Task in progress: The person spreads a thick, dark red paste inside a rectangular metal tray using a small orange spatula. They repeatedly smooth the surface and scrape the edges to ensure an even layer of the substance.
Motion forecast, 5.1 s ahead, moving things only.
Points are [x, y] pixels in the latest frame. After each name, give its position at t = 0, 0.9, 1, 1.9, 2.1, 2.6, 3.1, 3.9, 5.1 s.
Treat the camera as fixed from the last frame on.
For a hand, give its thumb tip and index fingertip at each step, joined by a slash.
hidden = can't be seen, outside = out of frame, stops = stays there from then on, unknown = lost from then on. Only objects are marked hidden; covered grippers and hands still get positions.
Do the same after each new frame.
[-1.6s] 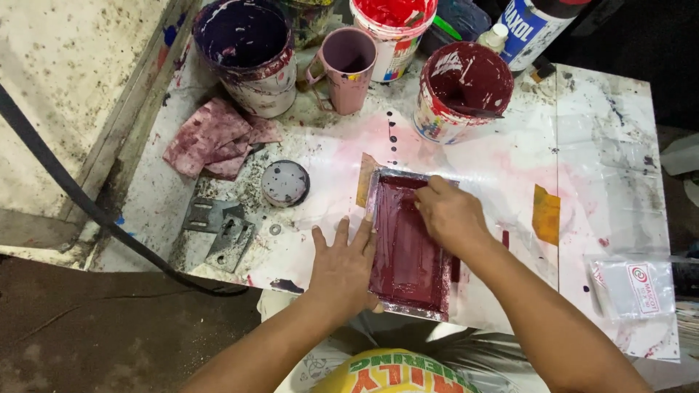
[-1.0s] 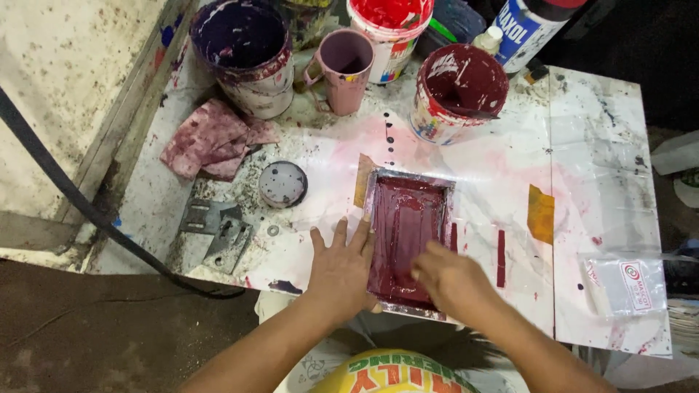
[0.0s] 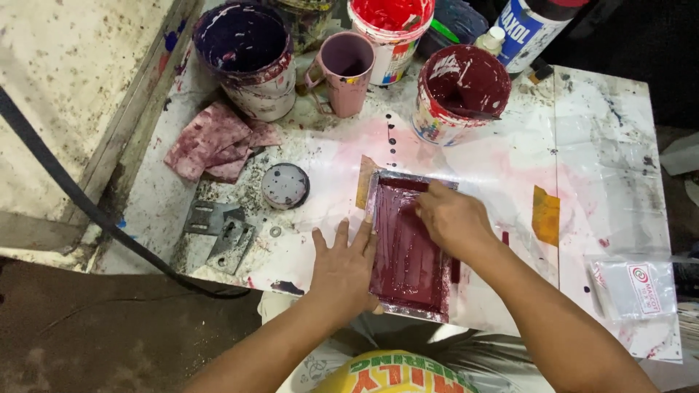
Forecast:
small orange spatula: [417, 205] [427, 215] [422, 203] [410, 203] [405, 264] [428, 213] [411, 210] [415, 232] [396, 269]
right hand: [418, 204]/[424, 207] [430, 223]/[429, 218] [425, 208]/[427, 202] [412, 204]/[420, 209] [417, 270]/[422, 274] [428, 221]/[433, 216] [413, 214]/[423, 218] [424, 237]/[422, 234] [403, 273]/[407, 274]

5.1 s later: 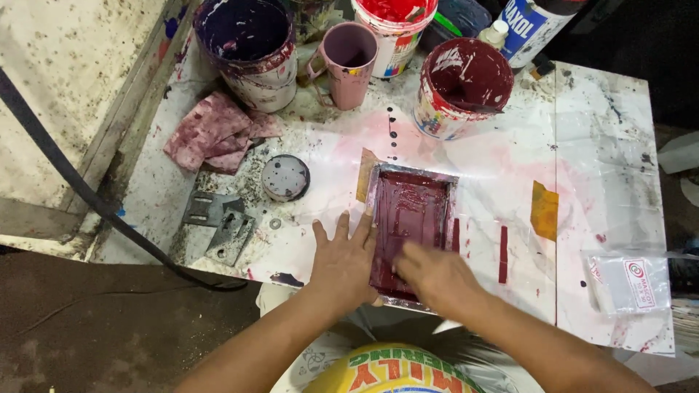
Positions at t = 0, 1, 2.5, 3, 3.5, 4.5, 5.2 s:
small orange spatula: [395, 265] [414, 190] [404, 289] [417, 203] [409, 284] [430, 190] [407, 268]
right hand: [403, 269]/[407, 270] [420, 191]/[422, 186] [420, 296]/[410, 290] [420, 205]/[424, 205] [411, 282]/[419, 289] [432, 189]/[434, 185] [421, 273]/[419, 275]

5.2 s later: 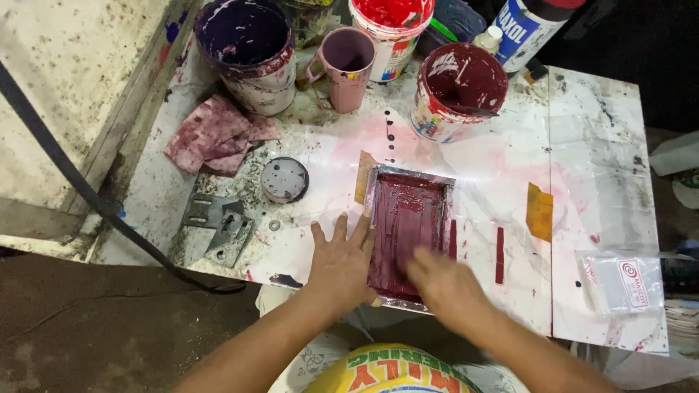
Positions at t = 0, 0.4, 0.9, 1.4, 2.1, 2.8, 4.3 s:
small orange spatula: [404, 267] [412, 294] [412, 202] [404, 294] [404, 299] [345, 260] [345, 260]
left hand: [376, 300]/[373, 231] [382, 305]/[374, 229] [372, 298]/[372, 232] [382, 305]/[374, 229] [382, 305]/[372, 231] [382, 307]/[375, 230] [375, 244]/[358, 249]
right hand: [418, 272]/[417, 274] [417, 291]/[413, 294] [417, 201]/[421, 203] [411, 295]/[416, 302] [406, 309]/[403, 298] [477, 275]/[464, 278] [527, 275]/[528, 266]

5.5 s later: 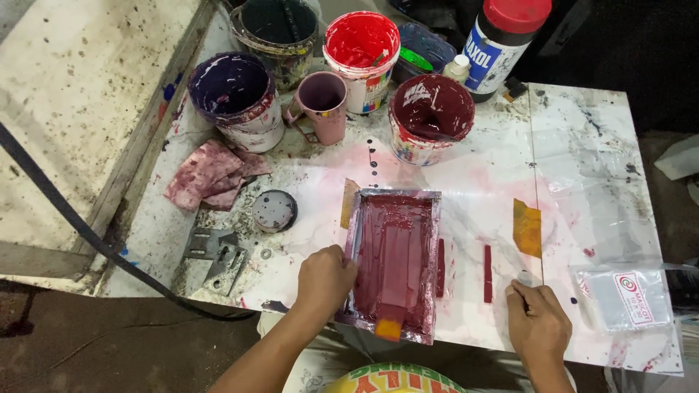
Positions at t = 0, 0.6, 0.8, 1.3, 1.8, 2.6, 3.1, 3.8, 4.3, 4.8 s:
rectangular metal tray with dark red paste: [393, 263] [305, 225] [299, 224] [299, 226] [294, 224] stops
left hand: [349, 265]/[341, 273] [263, 233]/[251, 244] [255, 233]/[245, 238] [257, 230]/[248, 233] [248, 232]/[240, 235] [261, 229]/[242, 234] [257, 226]/[244, 234] [292, 221]/[276, 211] [361, 245]/[365, 229] [363, 244]/[362, 245]
right hand: [515, 290]/[514, 284] [515, 290]/[514, 284] [515, 292]/[513, 284] [516, 292]/[514, 284] [517, 291]/[515, 283] [516, 290]/[515, 284] [518, 292]/[516, 285] [519, 293]/[518, 284] [533, 273]/[531, 258] [527, 270]/[525, 262]

